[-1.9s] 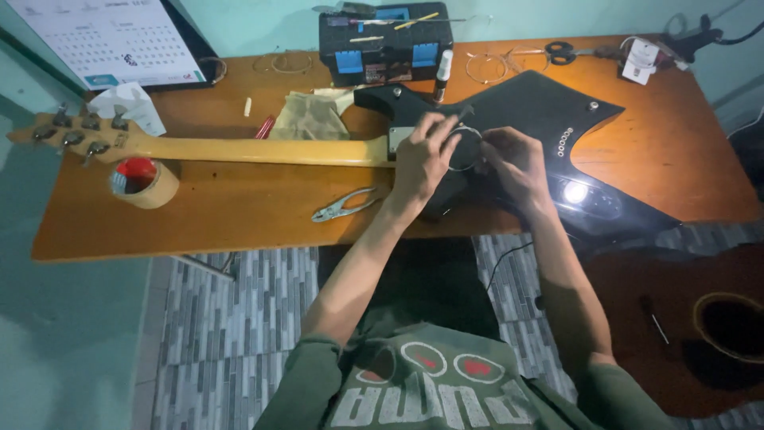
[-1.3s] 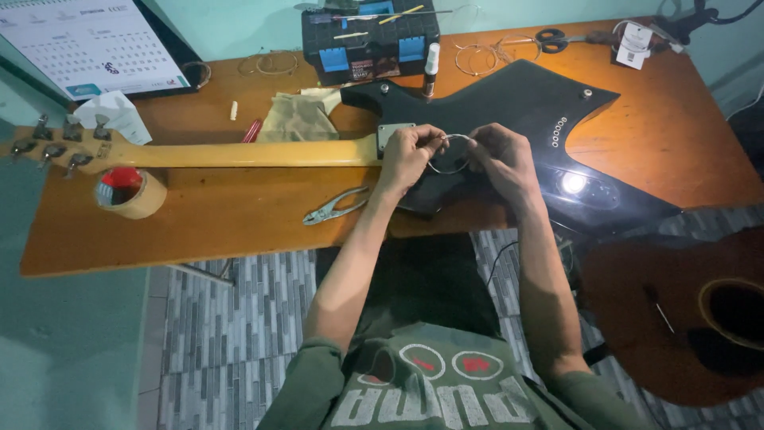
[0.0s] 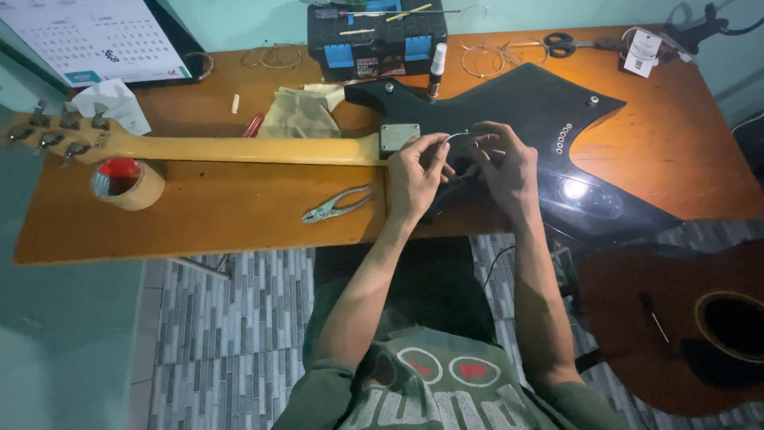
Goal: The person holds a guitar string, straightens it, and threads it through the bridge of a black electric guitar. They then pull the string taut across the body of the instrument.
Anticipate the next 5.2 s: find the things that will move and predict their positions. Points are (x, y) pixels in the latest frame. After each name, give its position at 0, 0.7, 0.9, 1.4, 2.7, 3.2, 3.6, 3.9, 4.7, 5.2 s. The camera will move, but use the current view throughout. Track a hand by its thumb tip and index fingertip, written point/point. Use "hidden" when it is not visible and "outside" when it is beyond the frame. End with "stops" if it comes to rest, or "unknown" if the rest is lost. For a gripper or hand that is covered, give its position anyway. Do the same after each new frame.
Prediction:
coiled metal guitar string: (461, 153) (462, 157) (461, 162) (473, 169) (466, 179) (474, 171) (481, 158) (470, 157) stops
left hand: (444, 141)/(449, 138) (451, 148)/(456, 142) (453, 148)/(458, 142) (466, 160)/(465, 159) (457, 145)/(464, 141) (458, 149)/(464, 135) (466, 151)/(467, 144) (459, 143)/(459, 141) (454, 142)/(458, 142) (450, 139)/(456, 138)
right hand: (467, 149)/(475, 125) (478, 151)/(484, 131) (473, 151)/(469, 134) (488, 154)/(484, 139) (460, 184)/(467, 194) (523, 131)/(490, 151) (521, 130)/(507, 144) (477, 168)/(476, 178) (490, 163)/(490, 152) (484, 153)/(511, 125)

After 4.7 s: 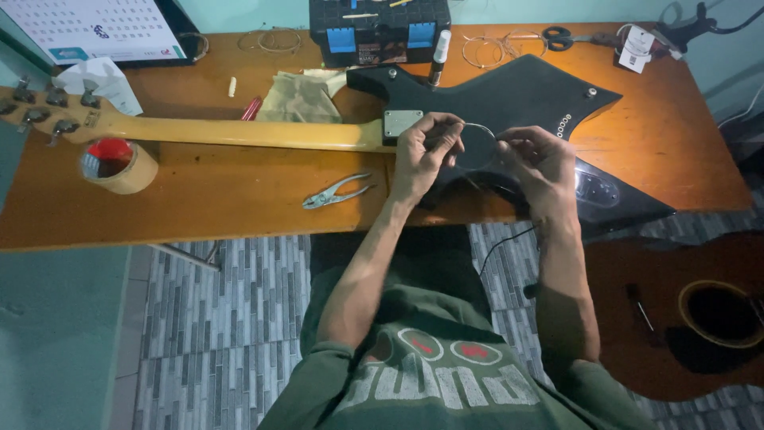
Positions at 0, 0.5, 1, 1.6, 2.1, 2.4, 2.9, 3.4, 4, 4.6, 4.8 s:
coiled metal guitar string: (476, 145) (474, 140) (477, 144) (484, 144) (463, 122) (465, 146) (465, 139) (463, 156) (462, 165) stops
left hand: (459, 127)/(463, 126) (456, 123)/(462, 122) (460, 125)/(467, 122) (456, 121)/(471, 129) (440, 116)/(451, 106) (451, 119)/(470, 115) (457, 122)/(466, 115) (460, 126)/(468, 137) (472, 135)/(476, 129) (479, 148)/(478, 149) (473, 143)/(485, 150)
right hand: (495, 148)/(495, 137) (489, 138)/(517, 110) (494, 136)/(503, 118) (496, 135)/(500, 123) (467, 189)/(472, 166) (502, 165)/(499, 161) (494, 149)/(488, 131) (522, 129)/(506, 131) (475, 172)/(477, 130) (496, 162)/(513, 107) (485, 159)/(481, 124)

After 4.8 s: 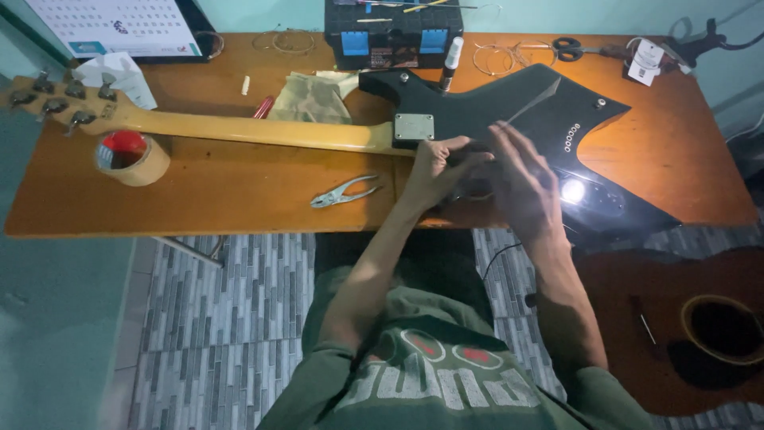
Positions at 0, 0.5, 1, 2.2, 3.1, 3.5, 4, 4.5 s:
coiled metal guitar string: (473, 172) (463, 157) (469, 154) (478, 168) (478, 169) (482, 171) (495, 172) (485, 163)
left hand: (482, 147)/(494, 155) (464, 133)/(475, 138) (465, 130)/(482, 125) (484, 148)/(460, 96) (471, 143)/(479, 130) (477, 148)/(472, 146) (490, 154)/(487, 137) (480, 146)/(470, 94)
right hand: (493, 164)/(491, 129) (522, 155)/(513, 149) (489, 177)/(472, 183) (498, 152)/(509, 127) (496, 170)/(533, 108) (507, 164)/(554, 103) (519, 159)/(527, 122) (500, 166)/(521, 128)

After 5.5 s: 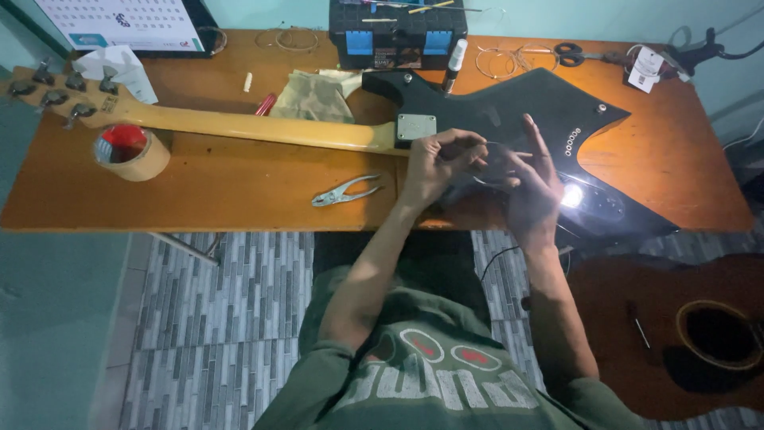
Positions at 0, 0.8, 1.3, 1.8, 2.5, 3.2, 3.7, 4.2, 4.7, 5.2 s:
coiled metal guitar string: (495, 164) (494, 162) (487, 147) (487, 161) (521, 162) (497, 154) (486, 158) (484, 160) (459, 206) (466, 148)
left hand: (484, 151)/(487, 137) (488, 146)/(488, 141) (477, 151)/(478, 137) (480, 145)/(472, 90) (498, 161)/(513, 160) (486, 147)/(497, 146) (461, 139)/(433, 84) (472, 141)/(485, 131) (481, 181)/(487, 196) (445, 148)/(462, 146)
right hand: (514, 169)/(512, 154) (522, 159)/(524, 165) (488, 167)/(497, 148) (486, 176)/(511, 135) (543, 144)/(547, 133) (508, 158)/(521, 130) (493, 167)/(545, 119) (495, 205)/(497, 160) (509, 208)/(496, 191) (528, 156)/(514, 146)

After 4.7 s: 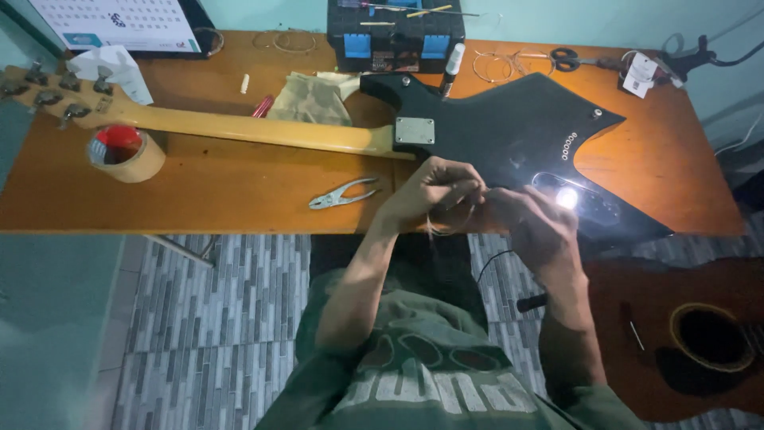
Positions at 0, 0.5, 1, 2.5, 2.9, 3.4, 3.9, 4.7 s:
coiled metal guitar string: (458, 209) (465, 151) (462, 159) (470, 172) (472, 175) (459, 169) (465, 179) (472, 179)
left hand: (481, 184)/(487, 199) (444, 151)/(461, 149) (443, 146)/(456, 153) (453, 165)/(462, 160) (455, 185)/(466, 172) (445, 160)/(455, 155) (451, 178)/(462, 166) (456, 188)/(461, 188)
right hand: (508, 211)/(495, 194) (526, 159)/(513, 149) (510, 163)/(503, 161) (497, 199)/(466, 185) (499, 200)/(472, 205) (485, 194)/(465, 174) (485, 194)/(463, 191) (497, 203)/(467, 186)

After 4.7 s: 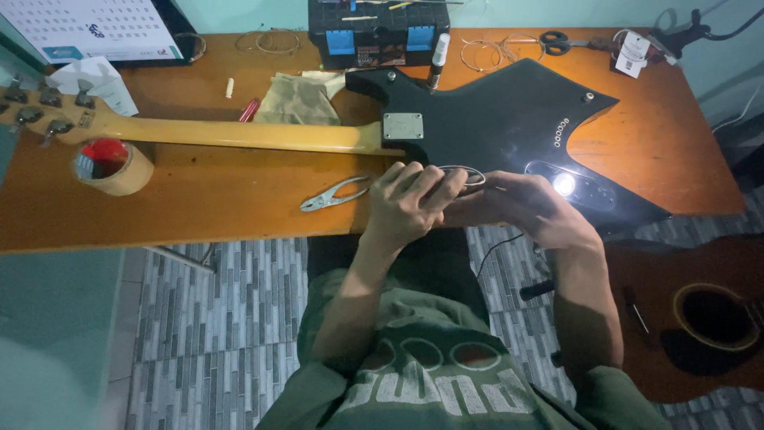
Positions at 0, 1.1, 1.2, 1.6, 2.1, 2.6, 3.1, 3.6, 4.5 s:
coiled metal guitar string: (461, 177) (447, 164) (444, 151) (460, 155) (477, 180) (446, 191) (470, 200) (464, 167) (480, 184)
left hand: (444, 187)/(450, 186) (432, 149)/(442, 153) (420, 142)/(429, 139) (438, 153)/(450, 146) (461, 171)/(472, 182) (442, 171)/(451, 185) (466, 186)/(476, 200) (445, 156)/(455, 154) (439, 177)/(467, 165)
right hand: (487, 200)/(456, 185) (498, 192)/(480, 172) (502, 194)/(488, 163) (468, 213)/(451, 194) (491, 182)/(480, 182) (538, 207)/(527, 180) (492, 195)/(478, 196) (488, 203)/(473, 191) (533, 177)/(521, 203)

